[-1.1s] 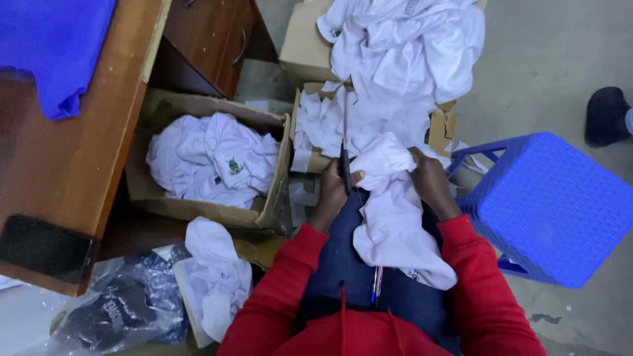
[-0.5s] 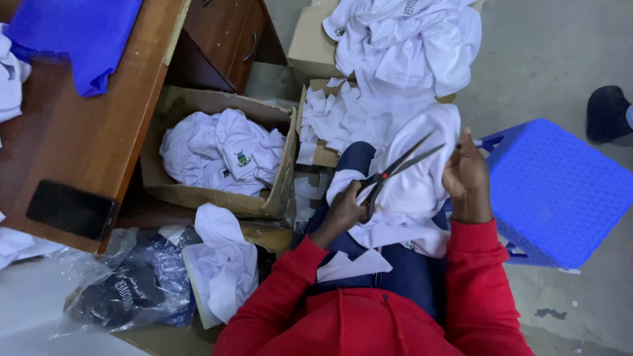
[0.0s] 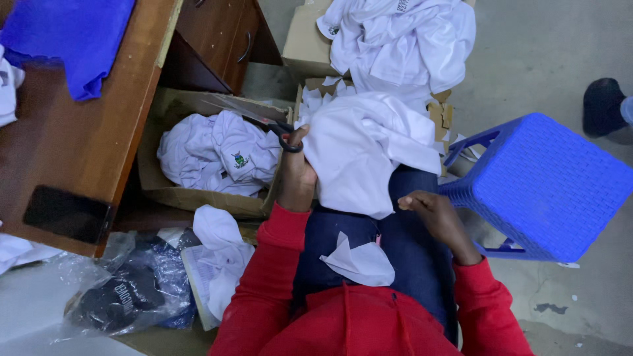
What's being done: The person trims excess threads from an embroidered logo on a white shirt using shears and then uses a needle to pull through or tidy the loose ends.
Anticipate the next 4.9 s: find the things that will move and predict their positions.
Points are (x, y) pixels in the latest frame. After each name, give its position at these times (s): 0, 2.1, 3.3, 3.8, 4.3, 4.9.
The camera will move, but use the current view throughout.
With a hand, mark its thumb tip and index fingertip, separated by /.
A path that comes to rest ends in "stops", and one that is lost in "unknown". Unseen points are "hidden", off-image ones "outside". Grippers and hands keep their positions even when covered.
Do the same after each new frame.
white shirt with embroidered logo: (361, 150) (417, 181) (399, 191) (415, 189) (406, 190) (409, 190)
large shears with black and red handles: (265, 123) (285, 229) (373, 240) (373, 218) stops
white scrap of embroidery backing: (359, 263) (359, 263) (359, 263) (311, 198) hidden hidden
small metal thread snips: (381, 266) (381, 266) (381, 266) (381, 266) (381, 266) (382, 287)
left hand: (309, 124)/(305, 124) (279, 242)/(283, 228) (361, 236)/(366, 220) (293, 205)/(296, 199) (292, 195)/(300, 192) (383, 274)/(379, 279)
right hand: (404, 200)/(397, 204) (528, 231)/(525, 215) (418, 192)/(432, 181) (444, 212)/(450, 179) (438, 204)/(446, 181) (444, 204)/(451, 183)

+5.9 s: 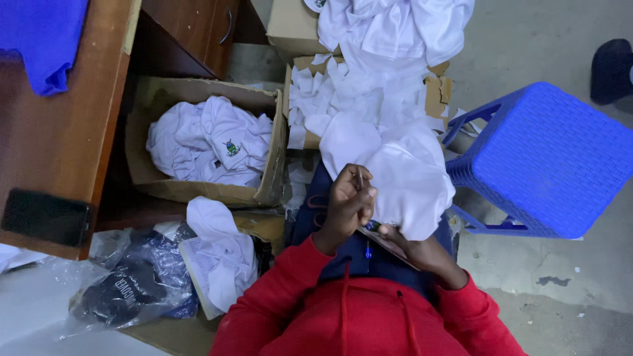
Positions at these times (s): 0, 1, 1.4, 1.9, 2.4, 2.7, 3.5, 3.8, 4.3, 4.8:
white shirt with embroidered logo: (398, 173) (412, 193) stops
small metal thread snips: (360, 182) (362, 211) (383, 227) (388, 229) (387, 214) (393, 216) (389, 213) (392, 225) (387, 216) (390, 217)
left hand: (376, 188)/(371, 179) (383, 205)/(374, 205) (382, 239)/(378, 199) (394, 238)/(383, 220) (393, 230)/(381, 213) (399, 236)/(395, 220) (388, 229)/(382, 211) (390, 241)/(388, 224) (381, 232)/(380, 218) (381, 236)/(381, 216)
right hand: (376, 221)/(380, 207) (408, 230)/(416, 207) (414, 238)/(416, 216) (407, 250)/(414, 232) (404, 249)/(403, 235) (395, 253)/(388, 228) (402, 236)/(412, 202) (404, 245)/(410, 222) (401, 258)/(402, 243) (401, 261)/(403, 245)

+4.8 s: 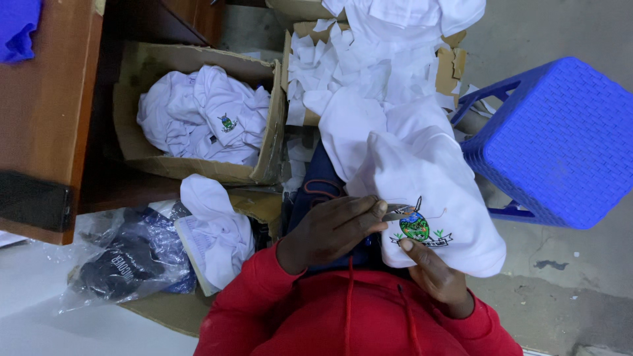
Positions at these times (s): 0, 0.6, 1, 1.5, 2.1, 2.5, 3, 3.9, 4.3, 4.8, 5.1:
left hand: (382, 230)/(384, 210) (383, 227)/(383, 206) (383, 224)/(381, 206) (387, 224)/(386, 205) (386, 224)/(388, 204) (378, 227)/(389, 223) (388, 233)/(387, 216) stops
right hand: (402, 254)/(405, 238) (404, 255)/(406, 238) (400, 250)/(404, 238) (400, 247)/(400, 237) (403, 246)/(403, 232) (408, 257)/(412, 239) (420, 249)/(430, 231) (442, 229)/(431, 198) (440, 228)/(433, 203) (441, 233)/(435, 210) (443, 231)/(433, 201)

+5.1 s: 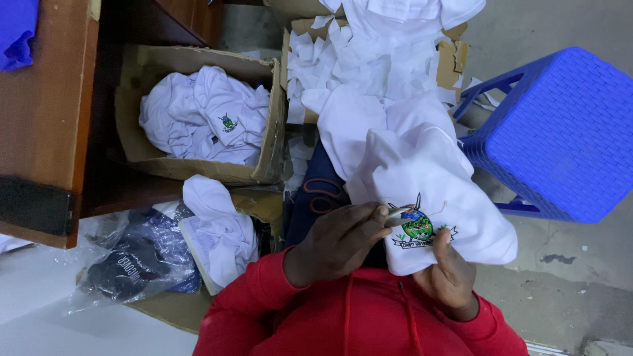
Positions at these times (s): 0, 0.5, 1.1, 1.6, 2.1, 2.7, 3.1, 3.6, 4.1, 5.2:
small metal thread snips: (395, 217) (396, 223) (399, 223) (397, 222) (400, 222) (397, 220) (395, 222) (393, 215) (386, 206) (390, 215)
left hand: (387, 232)/(384, 214) (387, 238)/(387, 218) (392, 238)/(394, 218) (377, 234)/(392, 219) (395, 238)/(392, 218) (388, 236)/(388, 222) (386, 238)/(388, 219) (376, 226)/(392, 211) (367, 207)/(387, 200) (371, 219)/(386, 209)
right hand: (443, 229)/(433, 198) (454, 225)/(431, 197) (440, 237)/(437, 209) (448, 227)/(428, 195) (439, 234)/(425, 207) (436, 244)/(424, 212) (443, 238)/(431, 211) (445, 235)/(435, 207) (441, 218)/(418, 190) (439, 222)/(421, 194)

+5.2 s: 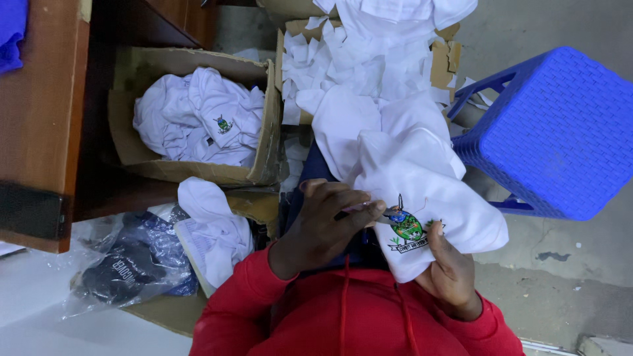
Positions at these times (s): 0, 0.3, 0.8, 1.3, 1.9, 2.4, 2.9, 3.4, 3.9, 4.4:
small metal thread snips: (385, 215) (387, 216) (389, 216) (392, 216) (391, 214) (390, 211) (392, 209) (408, 239) (404, 235) (400, 230)
left hand: (366, 219)/(380, 209) (368, 219)/(384, 209) (364, 226)/(382, 210) (373, 225)/(387, 208) (389, 223)/(389, 208) (376, 220)/(384, 205) (380, 214)/(386, 203) (398, 250)/(398, 230) (394, 249)/(394, 229) (392, 246)/(392, 224)
right hand: (433, 221)/(416, 194) (425, 237)/(426, 209) (442, 222)/(427, 193) (428, 240)/(433, 218) (443, 225)/(424, 197) (445, 223)/(427, 196) (442, 223)/(427, 201) (413, 254)/(422, 198) (411, 255)/(418, 203) (434, 240)/(428, 197)

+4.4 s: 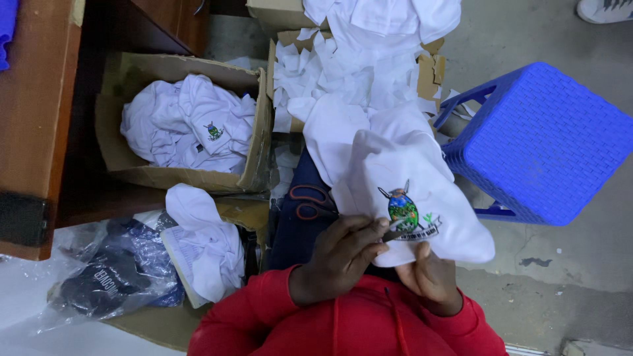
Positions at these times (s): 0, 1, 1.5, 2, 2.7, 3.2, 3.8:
small metal thread snips: (392, 231) (396, 223) (387, 225) (391, 227) (388, 228) (392, 225) (384, 217)
left hand: (384, 248)/(384, 226) (390, 234)/(391, 217) (382, 235)/(380, 217) (382, 239)/(383, 224) (383, 239)/(383, 217) (381, 237)/(387, 221) (380, 235)/(378, 207)
right hand: (424, 241)/(418, 201) (426, 223)/(424, 190) (420, 229)/(423, 196) (414, 235)/(417, 211) (420, 224)/(413, 194) (415, 227)/(414, 202) (397, 239)/(398, 221)

